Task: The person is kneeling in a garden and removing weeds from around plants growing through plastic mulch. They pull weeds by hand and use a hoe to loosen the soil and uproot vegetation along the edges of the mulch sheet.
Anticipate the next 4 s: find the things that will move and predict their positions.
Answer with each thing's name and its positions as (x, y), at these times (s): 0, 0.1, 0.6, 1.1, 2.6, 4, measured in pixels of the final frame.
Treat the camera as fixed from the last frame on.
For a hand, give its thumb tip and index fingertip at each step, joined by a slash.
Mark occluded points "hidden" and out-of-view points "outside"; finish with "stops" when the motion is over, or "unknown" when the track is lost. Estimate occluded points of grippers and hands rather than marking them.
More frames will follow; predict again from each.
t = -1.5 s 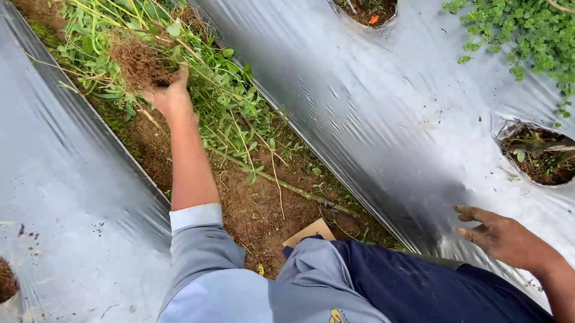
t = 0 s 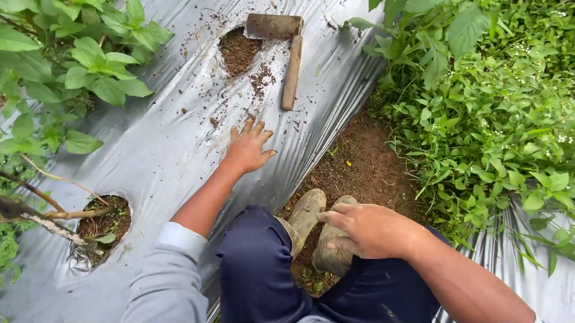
small wooden-handled hoe: (287, 45) (287, 45) (300, 37) (574, 177) (552, 240) (525, 220)
small leafy weed sprig: hidden hidden hidden hidden (420, 202) (447, 206)
left hand: (275, 153)/(271, 135) (287, 128)/(281, 103) (307, 75)/(296, 66) (491, 192)/(504, 180) (437, 228)/(439, 220) (431, 223)/(429, 217)
right hand: (326, 244)/(326, 223) (331, 238)/(332, 218) (358, 226)/(354, 201) (532, 213)/(525, 196) (513, 245)/(516, 252) (496, 225)/(497, 231)

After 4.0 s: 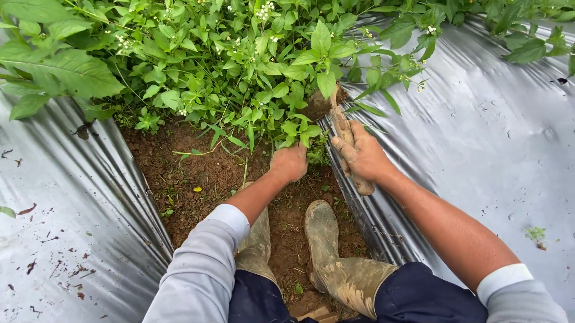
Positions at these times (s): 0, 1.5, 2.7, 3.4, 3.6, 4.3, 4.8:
small wooden-handled hoe: (340, 121) (335, 136) (364, 115) (366, 114) (368, 113) (362, 115) (363, 115)
small leafy weed sprig: (298, 133) (299, 127) (299, 127) (299, 127) (300, 126) (312, 184) (324, 162)
left hand: (305, 161)/(300, 155) (310, 170)/(308, 169) (283, 163)/(278, 166) (275, 153)/(270, 154) (266, 153)/(265, 147) (295, 170)/(297, 166) (314, 151)/(307, 163)
right hand: (330, 141)/(338, 137) (337, 154)/(342, 141) (366, 140)/(366, 126) stops

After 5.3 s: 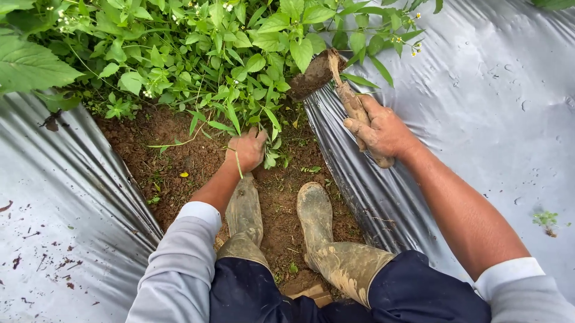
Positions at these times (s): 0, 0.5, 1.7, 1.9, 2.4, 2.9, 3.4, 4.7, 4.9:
small wooden-handled hoe: (343, 92) (344, 91) (343, 90) (359, 86) (382, 68) (423, 58) (426, 54) (278, 6) (268, 30)
small leafy weed sprig: (271, 153) (271, 117) (262, 139) hidden hidden hidden hidden hidden hidden
leafy weed clump with small flowers: hidden hidden hidden hidden (226, 13) (233, 37) (216, 8) (200, 24) (195, 28)
left hand: (262, 145)/(262, 138) (268, 130)/(269, 127) (257, 137)/(258, 128) (279, 133)/(291, 120) (276, 83)/(279, 52) (320, 128)/(335, 108) (308, 75)/(329, 47) (255, 59)/(258, 64) (254, 57)/(258, 64)
right hand: (348, 123)/(352, 109) (348, 121)/(351, 105) (349, 121)/(352, 104) (359, 122)/(361, 98) (374, 104)/(377, 84) (414, 86)/(409, 70) (415, 85)/(413, 68) (267, 37)/(279, 37) (258, 52)/(274, 45)

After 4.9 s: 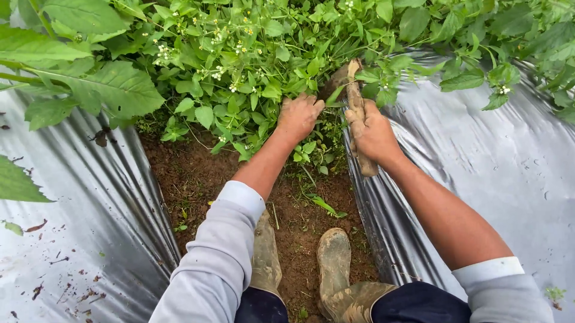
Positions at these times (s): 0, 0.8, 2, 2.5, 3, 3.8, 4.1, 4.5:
small wooden-handled hoe: (354, 97) (363, 93) (356, 94) (342, 137) (347, 137) (324, 110) (381, 96) (406, 115)
leafy weed clump with small flowers: (274, 76) (273, 78) (264, 78) (265, 80) (265, 77) (240, 105) (239, 113) (242, 122)
left hand: (314, 108)/(316, 113) (310, 106)/(319, 109) (309, 112)/(322, 103) (304, 115)/(315, 112) (300, 114)/(307, 115) (239, 166)/(243, 160) (268, 185)/(273, 160) (337, 146)/(328, 122)
right hand: (343, 115)/(352, 109) (349, 113)/(355, 110) (345, 118)/(353, 122) (341, 144)/(346, 149) (341, 152)/(347, 155) (322, 133)/(327, 133) (373, 120)/(375, 120) (399, 138)/(398, 137)

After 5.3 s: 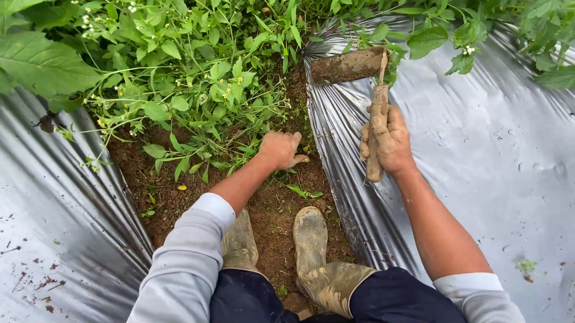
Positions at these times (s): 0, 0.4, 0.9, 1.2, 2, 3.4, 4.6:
small wooden-handled hoe: (376, 92) (373, 93) (372, 93) (372, 92) (370, 94) (298, 197) (288, 190)
leafy weed clump with small flowers: (198, 108) (198, 108) (198, 108) (198, 108) (198, 108) (186, 114) (177, 99)
left hand: (303, 157)/(292, 142) (293, 133)/(285, 136) (298, 110)/(286, 114) (298, 113)/(292, 121) (276, 133)/(266, 137) (254, 166)/(244, 165) (207, 151)/(209, 154)
right hand: (375, 117)/(370, 112) (374, 118)/(368, 112) (373, 119)/(368, 112) (374, 118)/(368, 112) (372, 118)/(367, 112) (276, 200)/(281, 205) (267, 192)/(272, 194)

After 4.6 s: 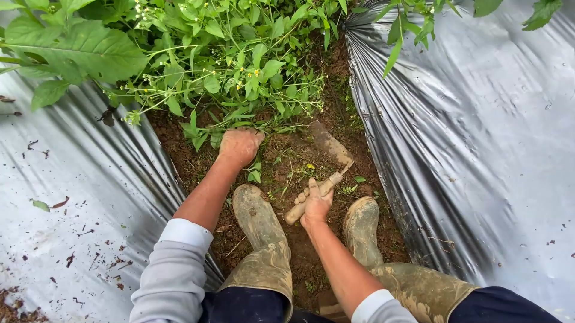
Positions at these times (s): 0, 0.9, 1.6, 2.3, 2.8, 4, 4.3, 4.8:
small wooden-handled hoe: (333, 175) (356, 190) (349, 182) (345, 156) (328, 90) (310, 86) (318, 96) (320, 126)
leafy weed clump with small flowers: (225, 85) (231, 98) (225, 85) (219, 64) (212, 58) (205, 61) (208, 66) (202, 63)
left hand: (251, 138)/(253, 141) (305, 190)/(305, 154) (263, 143)/(267, 132) (280, 118)/(291, 89) (272, 84)/(276, 72) (271, 90)/(272, 93) (274, 94)/(273, 97) (263, 107)/(268, 107)
right hand: (312, 177)/(317, 180) (338, 198)/(348, 201) (329, 192)/(338, 194) (320, 162)/(328, 164) (305, 97)/(321, 99) (293, 93)/(301, 99) (295, 100)/(305, 103) (299, 138)/(307, 141)

